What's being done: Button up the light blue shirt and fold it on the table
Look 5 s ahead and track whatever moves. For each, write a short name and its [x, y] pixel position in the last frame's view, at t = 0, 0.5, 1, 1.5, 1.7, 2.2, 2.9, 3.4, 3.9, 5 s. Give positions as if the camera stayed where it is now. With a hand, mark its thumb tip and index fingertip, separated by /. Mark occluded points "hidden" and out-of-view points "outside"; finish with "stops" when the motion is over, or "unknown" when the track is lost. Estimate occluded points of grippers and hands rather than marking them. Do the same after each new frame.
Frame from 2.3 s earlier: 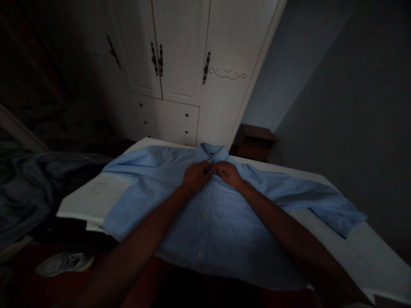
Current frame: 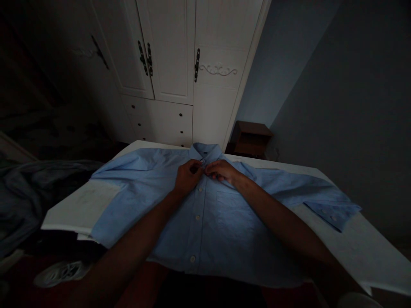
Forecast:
left hand: [200, 167]/[202, 164] [203, 167]/[202, 170] [200, 168]/[199, 171] [200, 170]/[202, 166] [201, 171]/[201, 165] [201, 171]/[203, 164] [197, 162]/[205, 158] [199, 156]/[203, 154] [202, 162]/[205, 160] [202, 158]/[206, 155]
right hand: [206, 172]/[205, 172] [206, 172]/[205, 173] [205, 172]/[206, 173] [212, 164]/[209, 162] [216, 165]/[214, 152] [216, 166]/[214, 157] [210, 162]/[202, 156] [213, 159]/[208, 158] [208, 159]/[207, 162] [207, 161]/[204, 160]

